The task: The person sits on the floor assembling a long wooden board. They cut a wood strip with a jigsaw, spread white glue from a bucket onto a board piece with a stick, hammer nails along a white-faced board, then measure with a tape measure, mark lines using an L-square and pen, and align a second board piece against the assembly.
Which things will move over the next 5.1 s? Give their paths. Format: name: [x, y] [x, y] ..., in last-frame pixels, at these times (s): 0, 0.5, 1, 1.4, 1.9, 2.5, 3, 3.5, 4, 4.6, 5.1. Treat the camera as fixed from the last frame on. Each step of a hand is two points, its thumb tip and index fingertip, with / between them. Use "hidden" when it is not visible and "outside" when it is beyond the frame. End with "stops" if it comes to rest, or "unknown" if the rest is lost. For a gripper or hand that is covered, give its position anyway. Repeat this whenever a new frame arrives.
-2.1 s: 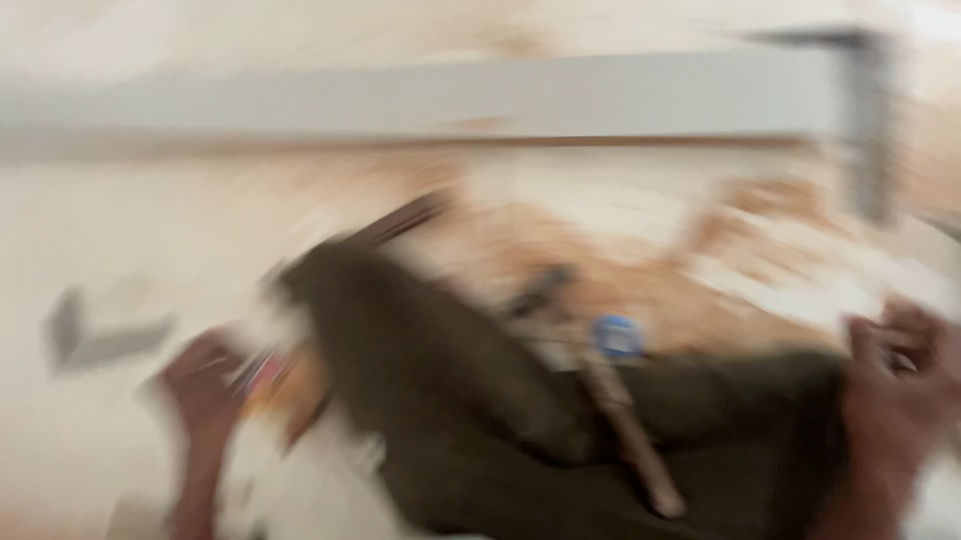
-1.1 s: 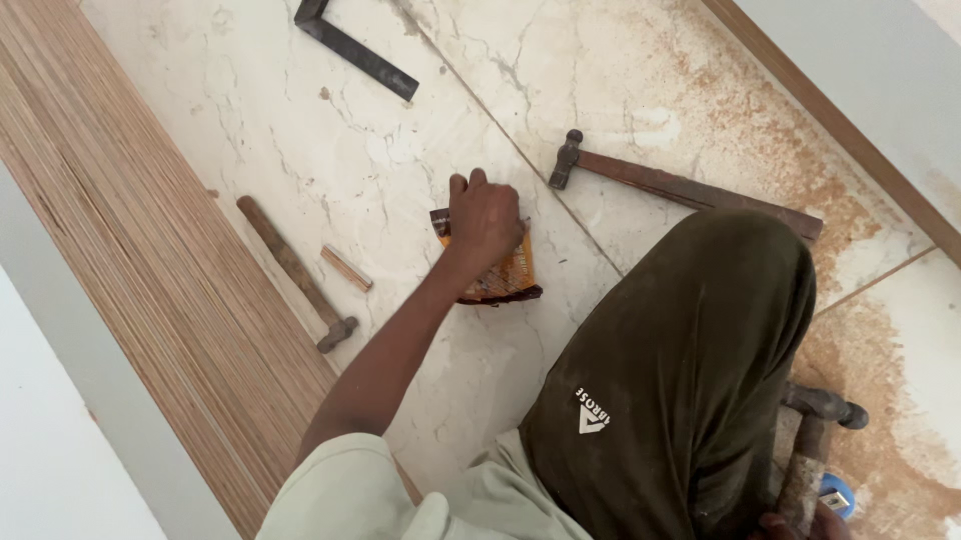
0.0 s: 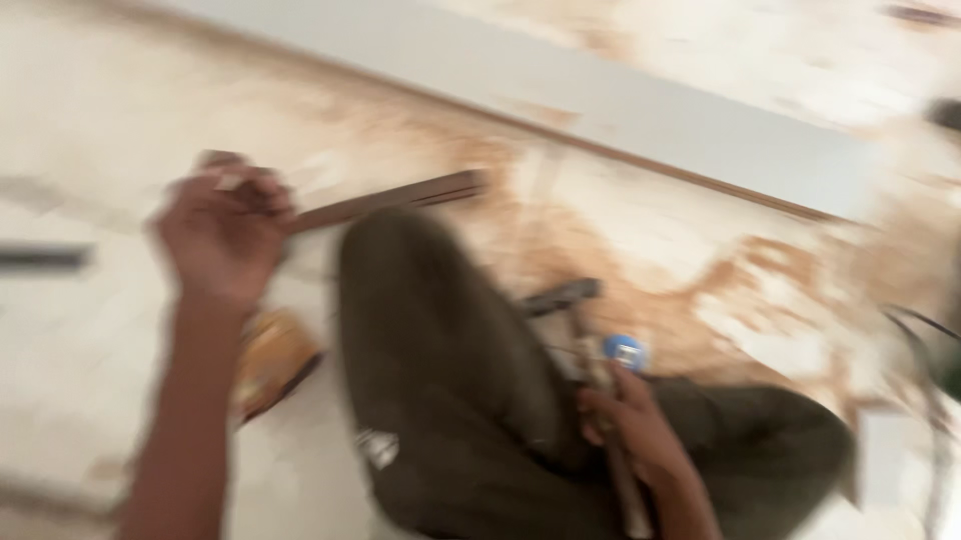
ball-peen hammer with worn, pale-stained handle: [598, 382] [695, 342] [660, 327] [860, 156] [836, 105] [881, 90] [951, 26] [805, 206] [900, 126] [865, 236] [891, 251]
small dark nail: [433, 219] [713, 121] [703, 134] [706, 122] [702, 128] [700, 127] [695, 128] stops
left hand: [213, 171]/[230, 166] [702, 119]/[704, 114] [675, 147]/[677, 146] [681, 141]/[678, 138] [679, 144]/[679, 141] [679, 145]/[678, 141] [672, 147]/[672, 145] [654, 185]/[682, 112] [630, 189]/[665, 97] stops
right hand: [586, 396]/[588, 381] [611, 377]/[600, 370] [584, 401]/[579, 419] [706, 303]/[705, 321] [692, 258]/[702, 273] [733, 257]/[738, 268] [744, 246]/[743, 255] [681, 321]/[682, 338] [730, 297]/[728, 310] [955, 318]/[949, 307] outside

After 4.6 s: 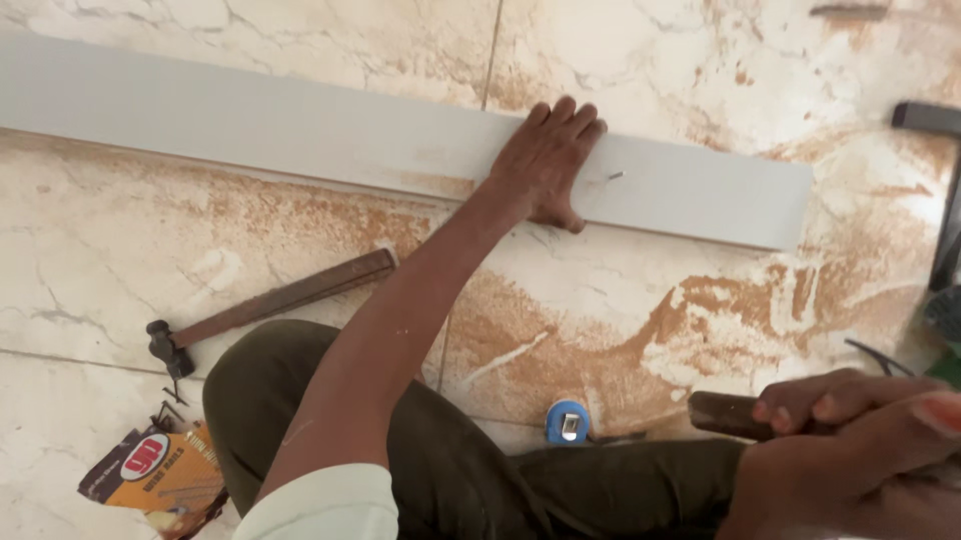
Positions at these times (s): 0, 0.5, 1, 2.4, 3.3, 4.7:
ball-peen hammer with worn, pale-stained handle: [751, 417] [777, 414] [769, 414] [729, 217] [603, 412] [586, 404]
left hand: [569, 226]/[589, 126] [569, 226]/[591, 124] [572, 223]/[593, 119] [573, 225]/[578, 114] [544, 147]/[539, 170] [691, 175]/[704, 169]
right hand: [903, 402]/[898, 378] [933, 420]/[919, 395] [890, 385]/[886, 368] [683, 262]/[686, 253] [586, 409]/[591, 436] [561, 410]/[564, 417]

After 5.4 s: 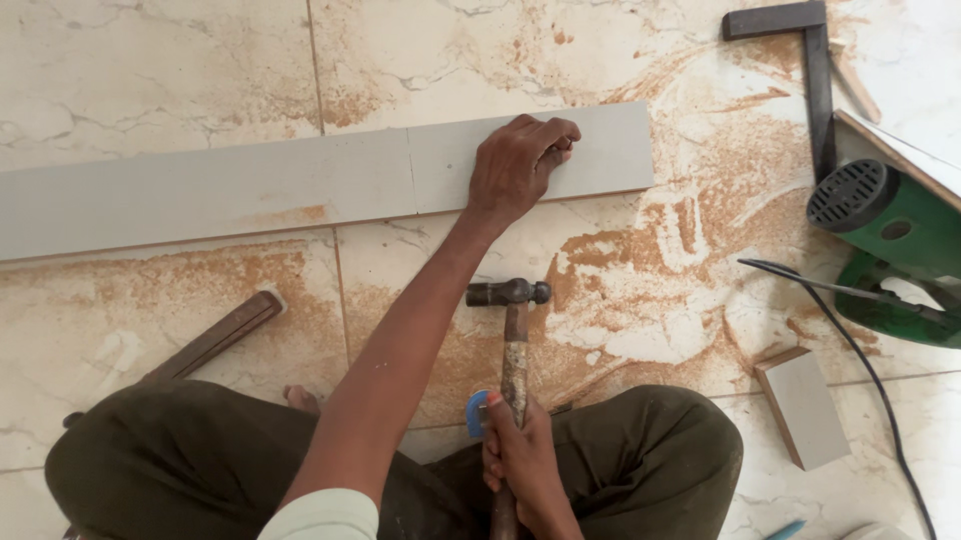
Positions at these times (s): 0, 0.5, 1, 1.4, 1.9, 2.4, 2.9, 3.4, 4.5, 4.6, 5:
ball-peen hammer with worn, pale-stained handle: [515, 382] [655, 226] [623, 210] [628, 209] [643, 351] [624, 347] [625, 348] [766, 223] [700, 221] [652, 195] [699, 227]
left hand: [568, 151]/[570, 136] [567, 152]/[563, 103] [568, 155]/[564, 104] [576, 197]/[558, 80] [552, 208]/[541, 108] [558, 211]/[532, 91] [566, 212]/[524, 107] stops
right hand: [492, 396]/[496, 420] [627, 270]/[648, 282] [607, 248]/[636, 260] [613, 256]/[644, 260] [628, 344]/[627, 369] [615, 351]/[605, 345] [601, 346]/[605, 364] [709, 270]/[710, 285] [664, 251]/[687, 248] [641, 251]/[662, 251] [664, 253]/[681, 250]

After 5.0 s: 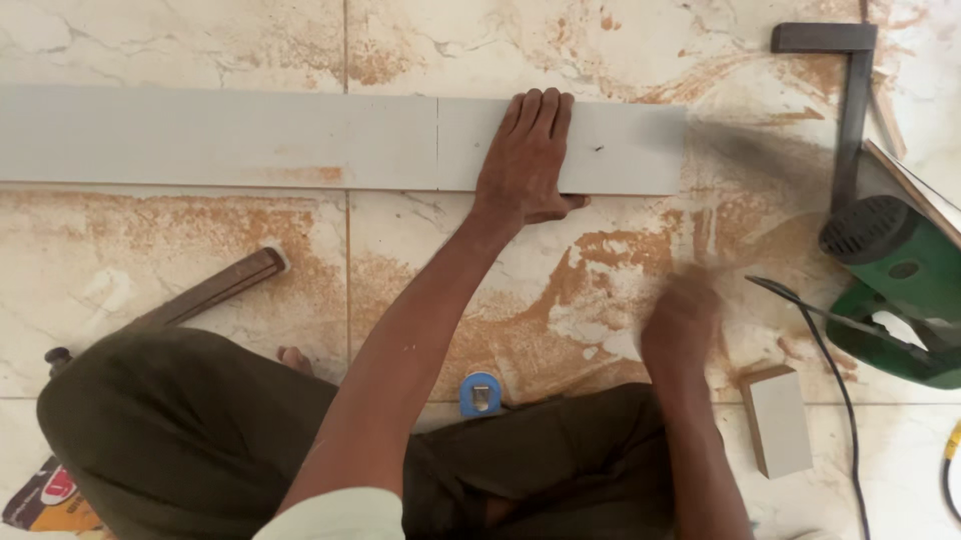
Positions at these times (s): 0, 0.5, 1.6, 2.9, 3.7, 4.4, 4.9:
ball-peen hammer with worn, pale-stained handle: [713, 240] [642, 215] [718, 207] [623, 209] [784, 278] [513, 201] [571, 276]
left hand: [583, 201]/[558, 93] [586, 200]/[562, 90] [587, 205]/[565, 94] [561, 108]/[550, 107] [560, 110]/[557, 94] [455, 100]/[455, 96] [457, 111]/[457, 112]
right hand: [676, 260]/[692, 260] [675, 246]/[680, 239] [670, 254]/[711, 246] [630, 247]/[658, 198] [743, 297]/[853, 286] [540, 260]/[554, 208] [591, 260]/[612, 229]

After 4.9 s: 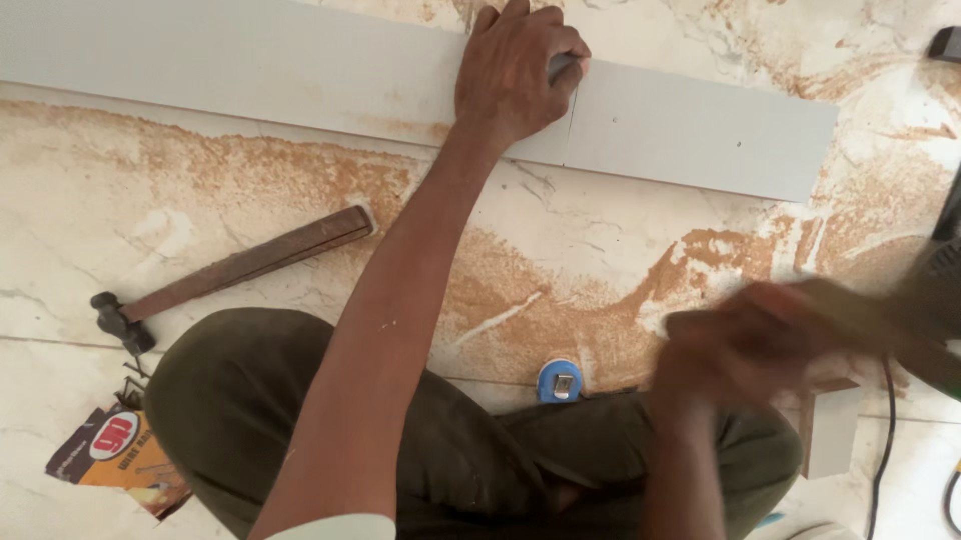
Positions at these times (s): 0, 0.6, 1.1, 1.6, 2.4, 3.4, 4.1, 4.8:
ball-peen hammer with worn, pale-stained handle: [826, 315] [586, 391] stops
long white-faced wooden board: [413, 84] [413, 84] [413, 84] [413, 84] [413, 84] [413, 84] [413, 84] [296, 66]
left hand: [570, 69]/[569, 70] [654, 74]/[619, 53] [657, 198]/[667, 72] [602, 201]/[610, 64] [449, 222]/[442, 168] [464, 231]/[452, 196] [471, 210]/[464, 159] [457, 160]/[452, 75]
right hand: [759, 275]/[802, 248] [567, 379]/[591, 334] [763, 177]/[783, 154] [714, 249]/[720, 245] [668, 263]/[671, 297] [668, 260]/[665, 281] [673, 273]/[681, 274] [676, 271]/[670, 283]

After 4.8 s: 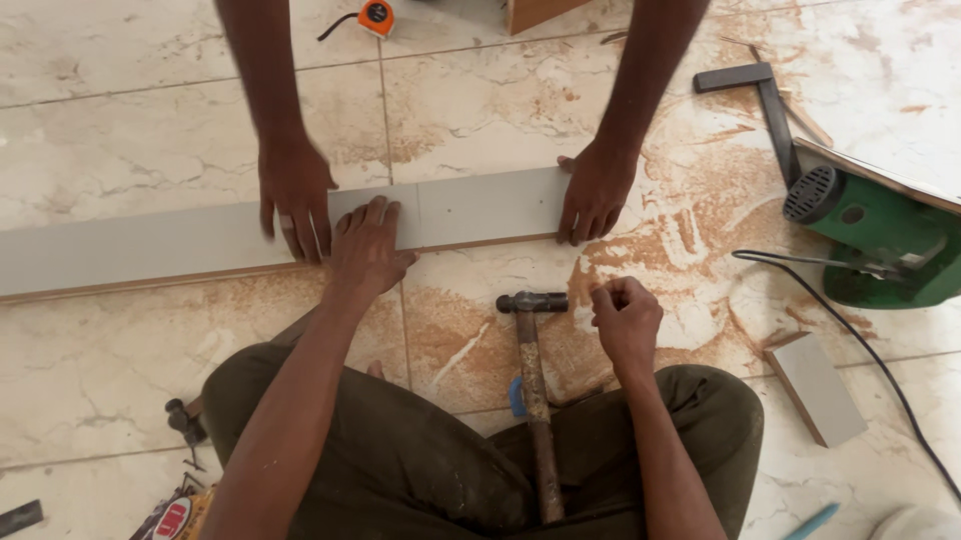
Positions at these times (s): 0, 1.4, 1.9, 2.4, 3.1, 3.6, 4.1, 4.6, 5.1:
long white-faced wooden board: [300, 233] [246, 161] stops
left hand: [412, 258]/[392, 205] [420, 224]/[399, 200] [453, 246]/[439, 217] [447, 231]/[438, 201] [451, 247]/[445, 229] [451, 246]/[446, 228] [449, 249]/[443, 235] stops
right hand: [597, 286]/[599, 298] [620, 287]/[616, 285] [575, 240]/[577, 244] [563, 230]/[565, 232] [628, 263]/[623, 280] [624, 266]/[623, 278] [616, 268]/[617, 273] [615, 268]/[610, 277] [615, 265]/[609, 291]

